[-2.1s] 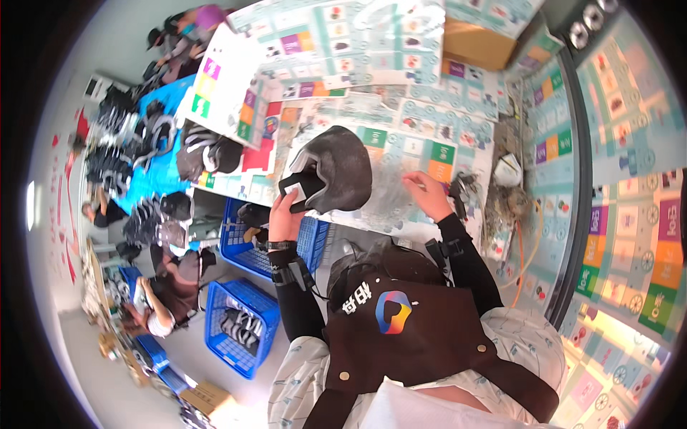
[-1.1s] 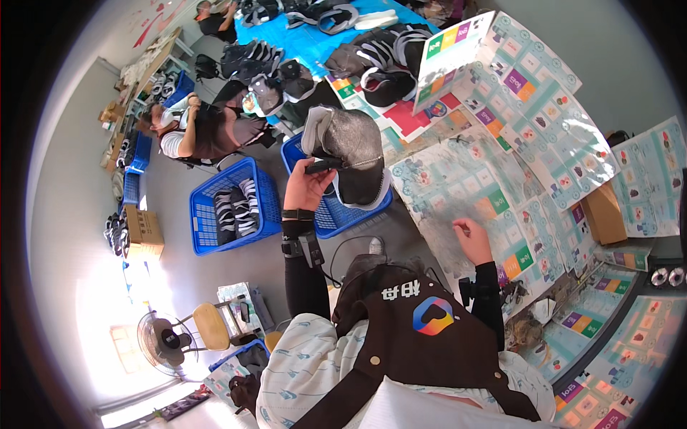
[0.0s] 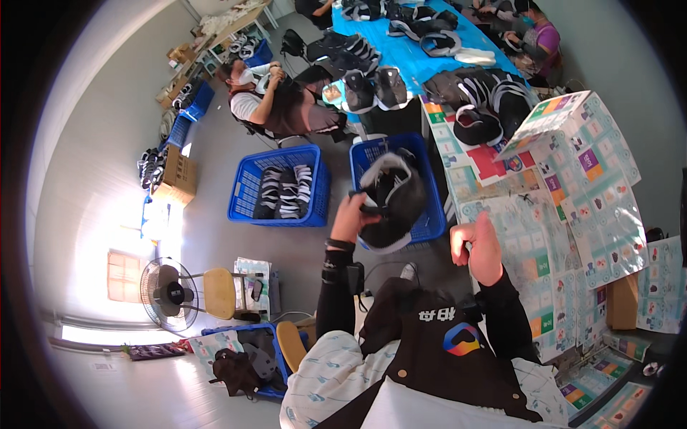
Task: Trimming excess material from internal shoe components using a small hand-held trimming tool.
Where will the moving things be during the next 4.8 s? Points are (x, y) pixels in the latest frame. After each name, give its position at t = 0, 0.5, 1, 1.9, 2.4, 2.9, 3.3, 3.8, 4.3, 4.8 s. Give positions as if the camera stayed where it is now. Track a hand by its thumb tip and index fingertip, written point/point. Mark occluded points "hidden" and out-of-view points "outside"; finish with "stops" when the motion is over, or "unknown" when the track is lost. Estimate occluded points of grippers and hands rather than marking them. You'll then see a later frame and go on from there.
black shoe upper with grey lining: (391, 199) (370, 241) (414, 28) hidden hidden hidden hidden hidden hidden hidden
left hand: (361, 192)/(365, 194) (367, 238)/(361, 237) (378, 24)/(366, 17) (339, 293)/(341, 297) (340, 258)/(342, 261) (344, 246)/(346, 249) (339, 252)/(342, 255) (339, 253)/(342, 254) (341, 255)/(344, 258) (343, 258)/(346, 261)
right hand: (485, 208)/(463, 257) (474, 235)/(464, 261) (478, 238)/(470, 253) (429, 168)/(433, 179) unknown

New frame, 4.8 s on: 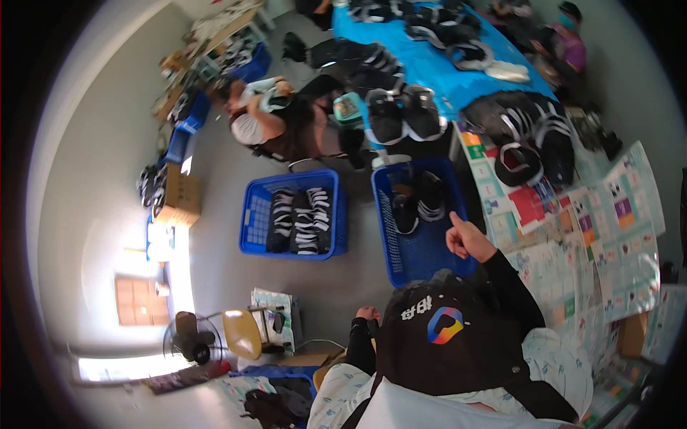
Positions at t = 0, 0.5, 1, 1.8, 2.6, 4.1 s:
black shoe upper with grey lining: (518, 164) (518, 164) (515, 157) (461, 211) (388, 257) (359, 283)
left hand: (373, 304)/(376, 305) (373, 298)/(375, 299) (372, 312)/(373, 313) (442, 190)/(437, 161) (353, 238)/(350, 227) (326, 272)/(319, 265)
right hand: (454, 211)/(456, 248) (452, 224)/(458, 238) (502, 164)/(505, 162) (494, 156)/(483, 155) (431, 226)/(421, 176) (519, 368)/(476, 332)

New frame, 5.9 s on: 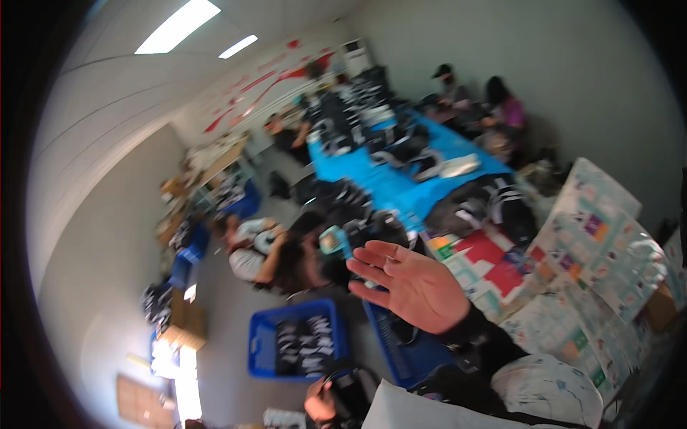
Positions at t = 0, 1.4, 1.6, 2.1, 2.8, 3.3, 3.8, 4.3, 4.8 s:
black shoe upper with grey lining: (352, 393) (359, 364) (360, 360) (378, 352) (376, 359) (391, 352) (388, 353) (388, 356) (421, 355)
left hand: (327, 383)/(324, 379) (335, 362)/(330, 355) (335, 355)/(331, 349) (352, 351)/(348, 344) (353, 353)/(351, 349) (362, 346)/(362, 343) (350, 339)/(353, 340) (350, 337)/(359, 339) (393, 313)/(404, 313)
right hand: (394, 264)/(369, 243) (374, 288)/(364, 316) (369, 328)/(367, 320) (387, 322)/(383, 317) (383, 324)/(382, 322) (395, 316)/(397, 318) (390, 312)/(393, 314) (399, 318)/(399, 323) (442, 323)/(432, 309)

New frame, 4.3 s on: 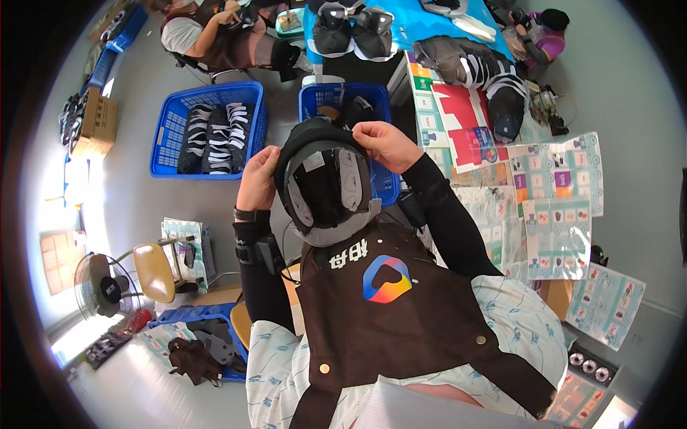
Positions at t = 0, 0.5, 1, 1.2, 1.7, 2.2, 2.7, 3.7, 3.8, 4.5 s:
black shoe upper with grey lining: (325, 182) (374, 192) (458, 207) (466, 246) (481, 269) (470, 258) (466, 255) (467, 259) (467, 258) (487, 263)
hand-held trimming tool with orange hose: hidden (473, 332) (473, 332) (473, 332) (473, 332) (479, 329) (490, 325) (493, 317) (494, 317) (501, 317)
left hand: (275, 146)/(286, 150) (348, 122)/(360, 127) (434, 193)/(446, 208) (454, 217)/(455, 220) (492, 247)/(489, 244) (483, 246)/(481, 234) (479, 242)/(478, 232) (483, 248)/(475, 237) (484, 248)/(475, 236) (497, 249)/(496, 244)
right hand: (353, 132)/(350, 137) (414, 158)/(410, 135) (466, 244)/(462, 244) (460, 278)/(453, 277) (463, 284)/(454, 283) (461, 320)/(470, 324) (475, 322)/(478, 318) (480, 313)/(481, 310) (480, 313)/(481, 310) (484, 313)/(486, 307)

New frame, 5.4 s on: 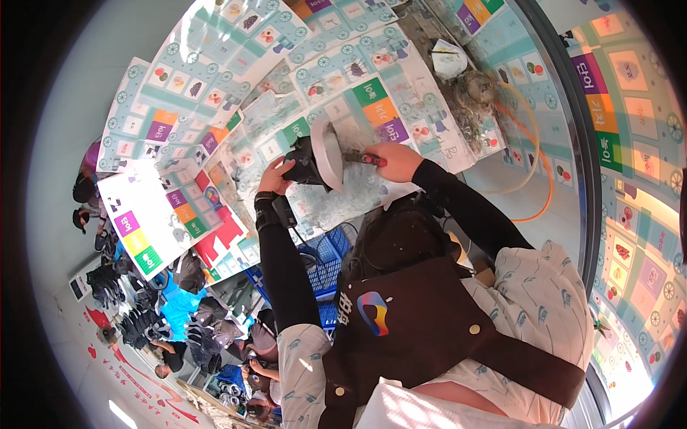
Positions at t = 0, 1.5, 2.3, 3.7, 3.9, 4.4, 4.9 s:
black shoe upper with grey lining: (316, 157) (314, 169) (313, 178) (318, 164) (322, 166) (291, 155) (300, 148)
hand-held trimming tool with orange hose: (365, 159) (356, 155) (355, 167) (402, 144) (397, 147) (388, 152) (359, 160)
left hand: (286, 154)/(285, 151) (286, 146)/(287, 150) (286, 156)/(286, 159) (325, 172)/(332, 155) (300, 168)/(283, 157) (306, 141)/(307, 132) (328, 127)/(325, 119)
right hand: (378, 163)/(369, 158) (363, 163)/(359, 158) (364, 176)/(359, 169) (405, 157)/(402, 146) (407, 159)/(402, 150) (402, 162)/(390, 146) (372, 167)/(367, 160)

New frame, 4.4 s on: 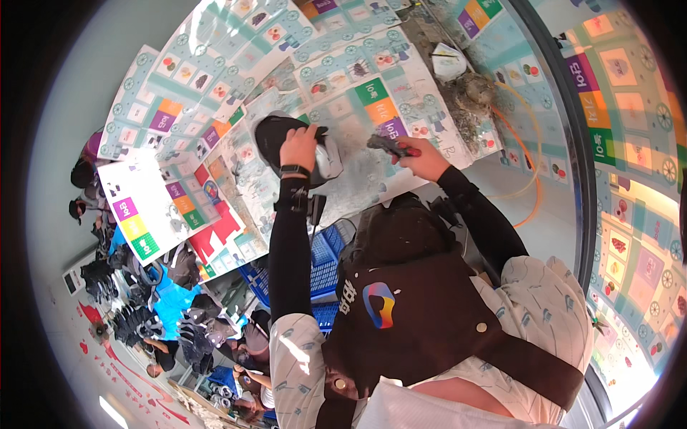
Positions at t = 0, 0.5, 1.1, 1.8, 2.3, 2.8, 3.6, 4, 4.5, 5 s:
black shoe upper with grey lining: (295, 148) (304, 143) (296, 141) (311, 118) (310, 139) (316, 153) (328, 157) (321, 161) (327, 166) (319, 149)
hand-held trimming tool with orange hose: (391, 147) (361, 155) (368, 162) (372, 135) (374, 139) (367, 151) (434, 124) stops
left hand: (311, 135)/(312, 126) (332, 123)/(330, 116) (310, 124)/(308, 121) (337, 116)/(330, 111) (324, 150)/(316, 145) (339, 172)/(328, 163) (294, 184)/(292, 172) (283, 190)/(281, 175) (283, 192)/(281, 176) (280, 175)/(283, 170)
right hand: (403, 158)/(392, 143) (374, 162)/(369, 156) (379, 169)/(372, 162) (381, 140)/(378, 134) (380, 145)/(378, 139) (380, 156)/(375, 152) (370, 136)/(378, 126) (359, 129)/(353, 141) (340, 118)/(356, 130) (362, 159)/(358, 151)

